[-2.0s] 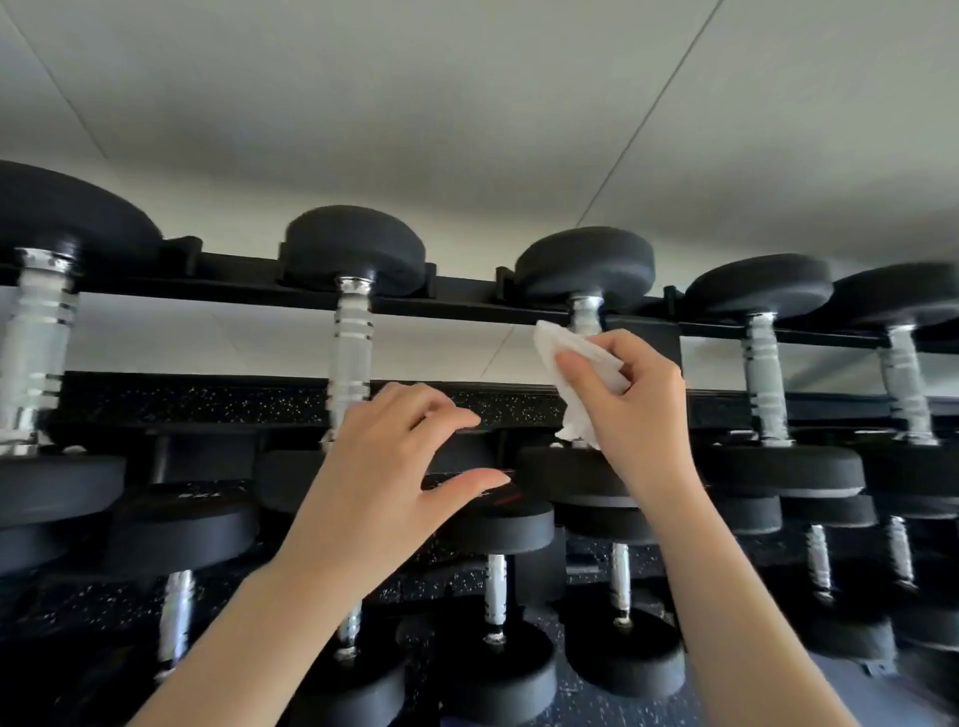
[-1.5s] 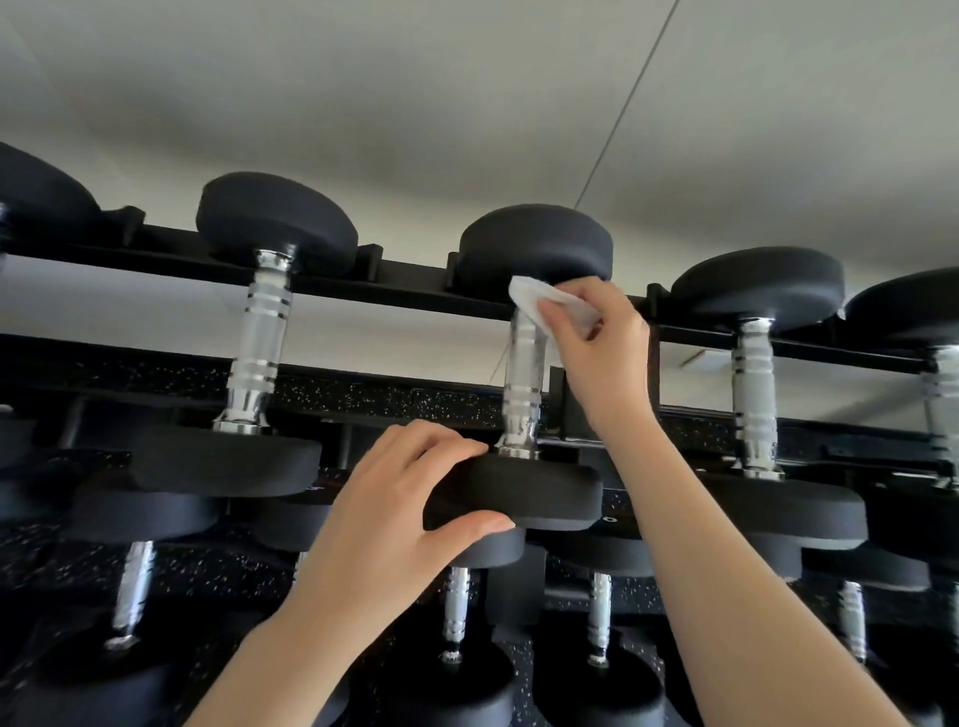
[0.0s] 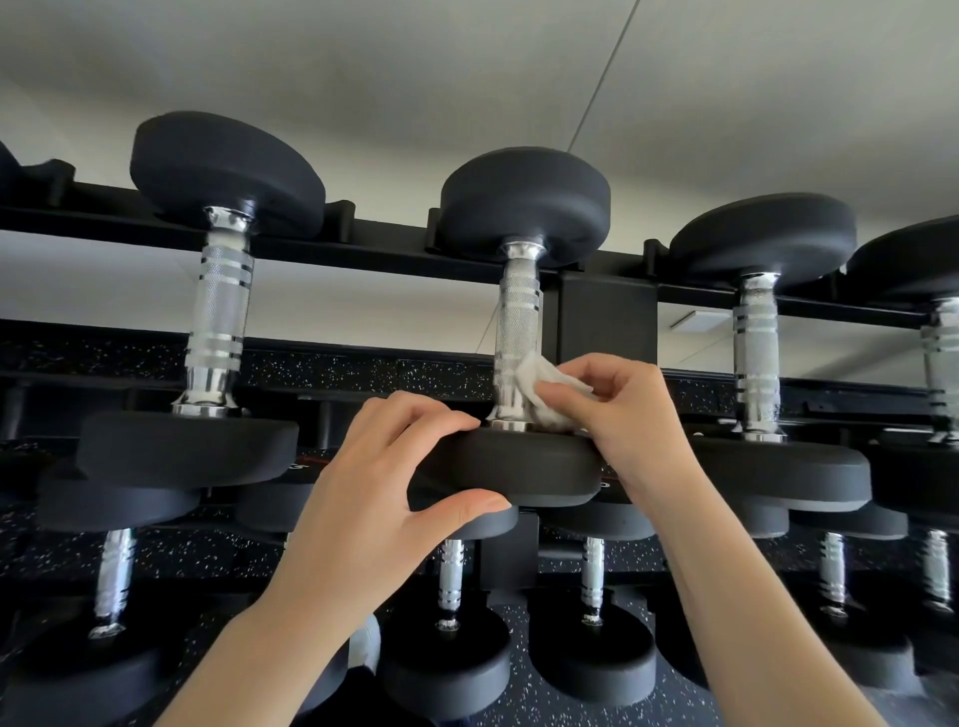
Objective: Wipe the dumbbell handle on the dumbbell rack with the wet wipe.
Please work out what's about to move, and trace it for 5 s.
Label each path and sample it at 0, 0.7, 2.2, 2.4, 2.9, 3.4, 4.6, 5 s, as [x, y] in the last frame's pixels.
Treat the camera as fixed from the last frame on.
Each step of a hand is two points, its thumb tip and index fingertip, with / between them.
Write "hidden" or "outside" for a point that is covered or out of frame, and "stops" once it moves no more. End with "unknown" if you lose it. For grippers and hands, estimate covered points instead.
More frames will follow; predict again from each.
white wet wipe: [545, 388] [551, 277] [527, 398] [504, 392] [484, 379] [493, 277] [745, 393] [908, 347]
left hand: [503, 495]/[484, 429] [502, 496]/[483, 430] [500, 493]/[477, 425] [501, 494]/[480, 424] [496, 496]/[474, 428] [498, 494]/[475, 427] [583, 492]/[541, 411] [827, 516]/[761, 441]
right hand: [533, 389]/[540, 389] [540, 267]/[542, 278] [521, 404]/[509, 399] [501, 391]/[517, 417] [490, 360]/[478, 367] [531, 268]/[519, 273] [730, 359]/[731, 353] [910, 324]/[904, 335]

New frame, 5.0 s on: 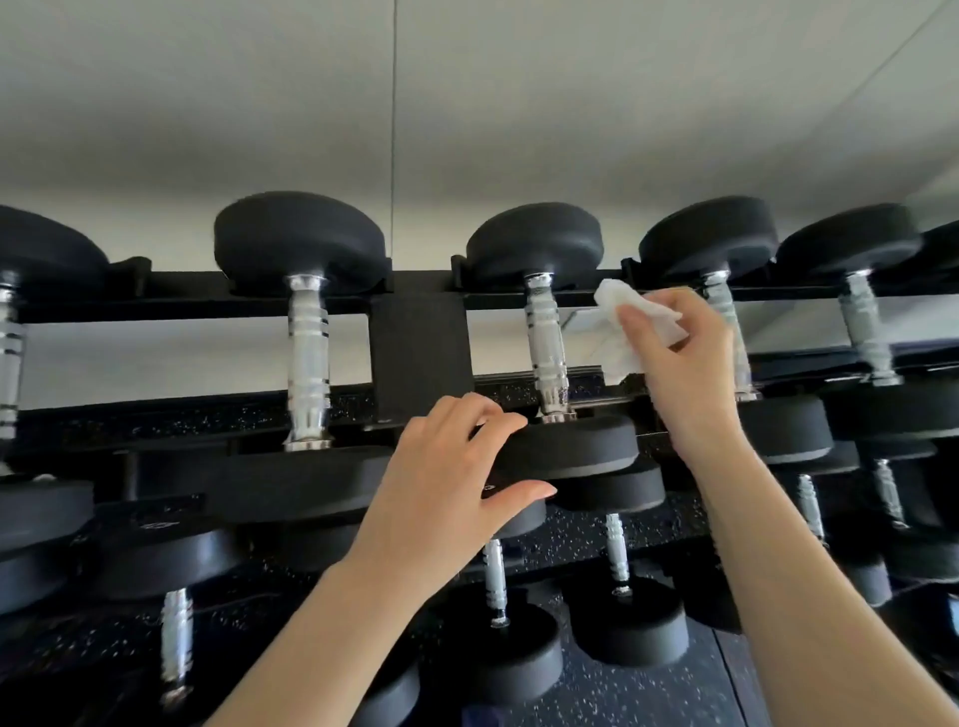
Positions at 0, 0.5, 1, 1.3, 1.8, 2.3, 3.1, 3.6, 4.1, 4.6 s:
white wet wipe: [629, 322] [554, 283] [552, 290] [560, 353] [581, 394] [568, 312] [553, 357] [581, 395] [538, 395] [539, 396]
left hand: [553, 480]/[523, 423] [582, 471]/[543, 419] [582, 473]/[546, 421] [580, 472]/[547, 421] stops
right hand: [623, 303]/[627, 313] [551, 274]/[549, 274] [544, 279]/[554, 275] [536, 352]/[545, 347] [565, 400]/[578, 393] [555, 311]/[560, 311] [547, 347]/[553, 349] [563, 397]/[574, 399] [533, 380]/[556, 410] [534, 395]/[530, 405]

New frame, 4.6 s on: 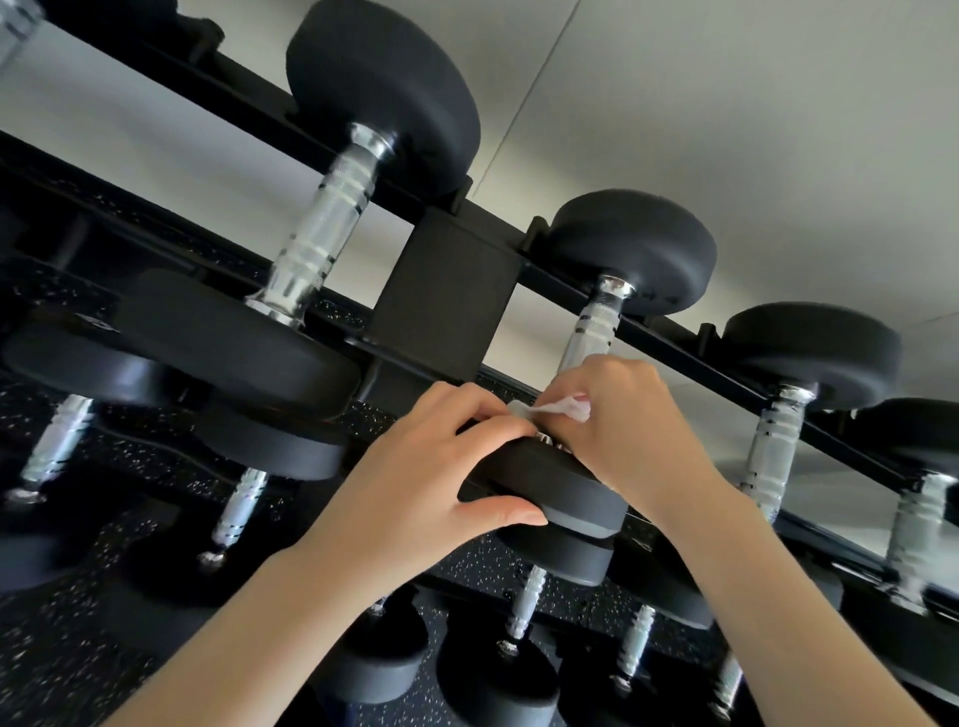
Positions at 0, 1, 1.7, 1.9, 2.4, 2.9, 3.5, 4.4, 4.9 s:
white wet wipe: [548, 409] [621, 311] [958, 536] [880, 480] [803, 394] [776, 522] [798, 470] [779, 431] [790, 518]
left hand: [546, 512]/[539, 434] [543, 512]/[536, 434] [765, 600]/[722, 501] [839, 635]/[782, 538] [831, 639]/[795, 554] [825, 635]/[797, 554] [815, 631]/[792, 552] [816, 632]/[793, 553] [811, 631]/[784, 550]
right hand: [544, 406]/[532, 413] [617, 296]/[621, 292] [958, 512]/outside [879, 462]/[878, 464] [807, 393]/[810, 392] [762, 520]/[773, 523] [791, 459]/[794, 468] [774, 424]/[792, 440] [771, 518]/[791, 530]

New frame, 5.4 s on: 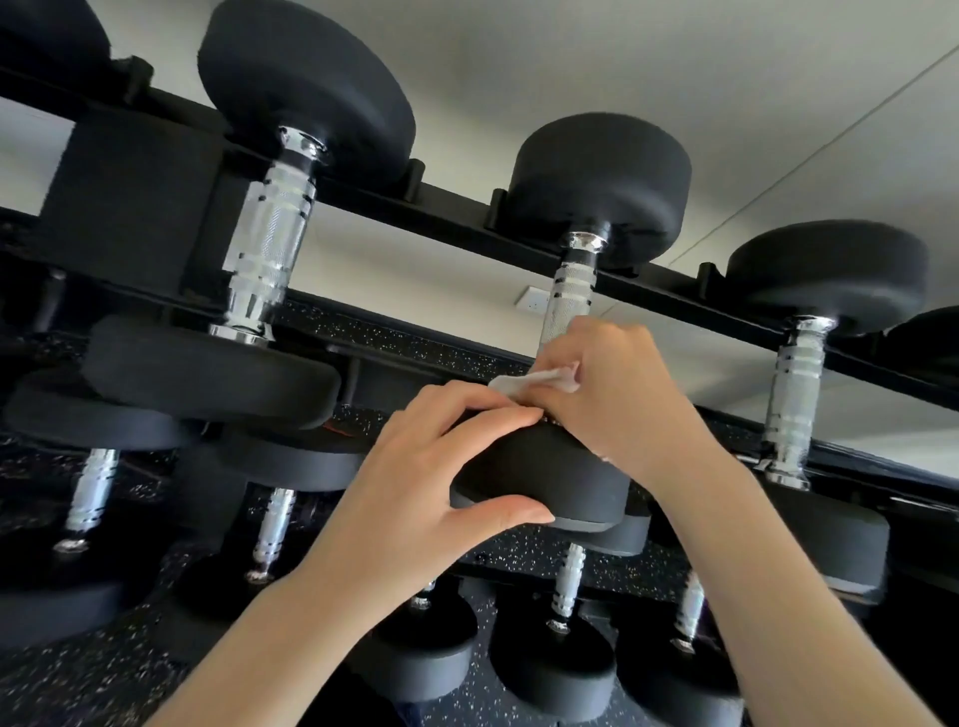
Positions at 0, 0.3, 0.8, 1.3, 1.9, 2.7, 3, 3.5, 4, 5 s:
white wet wipe: [533, 382] [526, 372] [551, 246] [616, 258] [779, 393] [833, 322] [804, 355] [834, 470] [824, 423] [769, 405]
left hand: [549, 500]/[541, 411] [545, 499]/[539, 407] [546, 497]/[538, 410] [544, 497]/[540, 411] [657, 509]/[620, 417] [885, 570]/[826, 491] [878, 565]/[823, 487] [884, 568]/[819, 498] [878, 567]/[820, 498] [874, 564]/[820, 496]
right hand: [517, 380]/[530, 398] [516, 363]/[524, 374] [553, 242]/[567, 253] [604, 249]/[605, 264] [772, 360]/[771, 366] [833, 320]/[838, 319] [805, 353]/[805, 345] [808, 476]/[822, 471] [810, 417]/[810, 416] [779, 386]/[788, 397]

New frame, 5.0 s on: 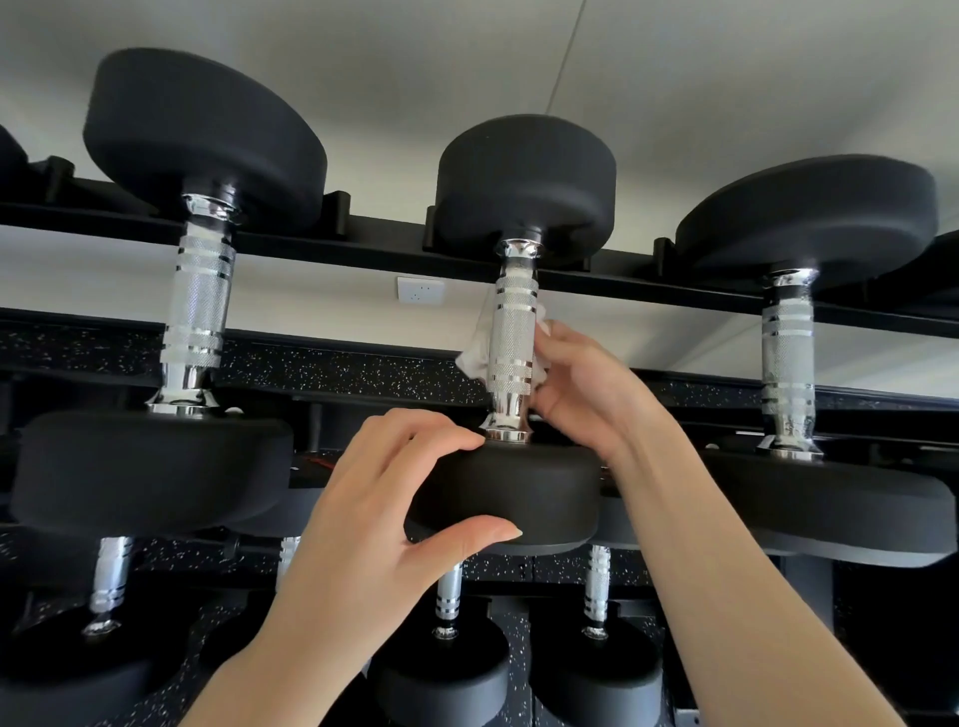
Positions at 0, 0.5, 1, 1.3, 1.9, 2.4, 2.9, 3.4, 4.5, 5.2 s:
white wet wipe: [506, 351] [534, 403] [480, 402] [476, 397] [483, 265] [532, 274] [605, 394] outside [823, 289] [817, 433]
left hand: [514, 519]/[487, 446] [512, 519]/[484, 446] [499, 533]/[469, 437] [489, 532]/[459, 440] [485, 531]/[460, 440] [488, 531]/[462, 440] [498, 539]/[470, 444] [859, 547]/[777, 456] [935, 555]/[853, 464] [936, 558]/[856, 469]
right hand: [520, 328]/[517, 337] [519, 411]/[526, 412] [457, 396]/[477, 427] [463, 393]/[479, 401] [472, 257]/[505, 288] [521, 252]/[523, 253] [582, 366]/[585, 377] [944, 346]/[947, 365] [813, 260]/[821, 273] [794, 439]/[805, 433]

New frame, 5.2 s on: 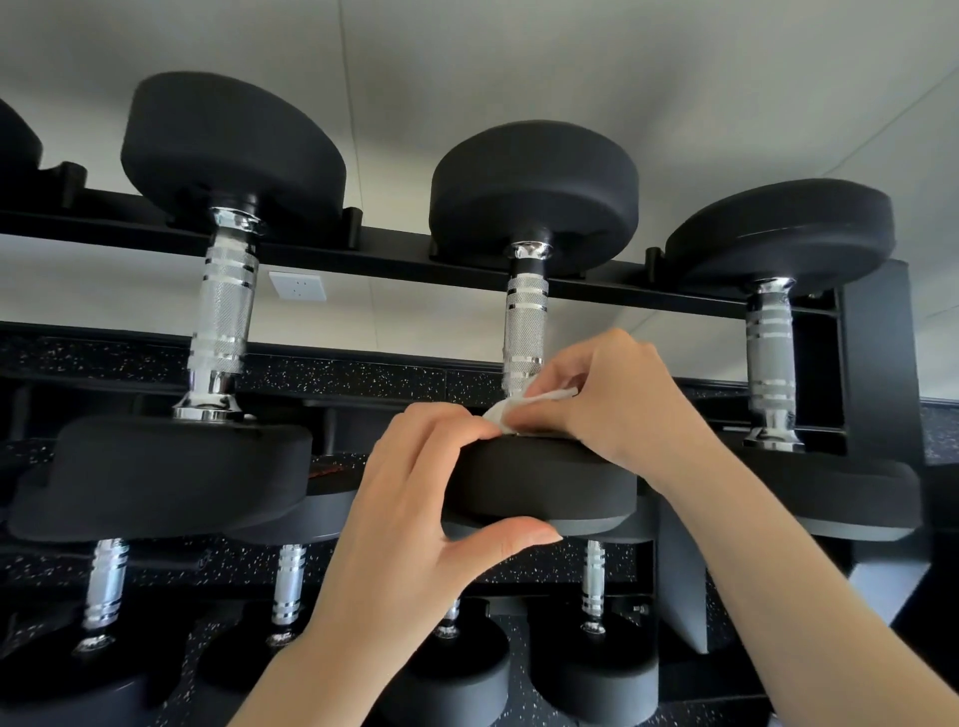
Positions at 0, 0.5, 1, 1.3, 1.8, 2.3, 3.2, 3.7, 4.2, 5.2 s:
white wet wipe: [524, 405] [556, 405] [560, 296] [560, 276] [531, 337] [550, 407] [500, 388] [506, 264] [538, 295] [870, 333]
left hand: [560, 523]/[512, 435] [557, 521]/[507, 434] [561, 516]/[511, 433] [560, 515]/[511, 431] [561, 516]/[511, 433] [557, 518]/[507, 434] [543, 524]/[501, 433] [540, 520]/[497, 430] [540, 524]/[501, 435] [880, 530]/[804, 453]
right hand: [497, 411]/[519, 406] [532, 407]/[543, 405] [546, 274]/[552, 277] [552, 266]/[553, 260] [533, 326]/[508, 310] [533, 413]/[547, 416] [474, 388]/[488, 394] [490, 257]/[502, 262] [517, 278]/[527, 283] [864, 298]/[869, 310]

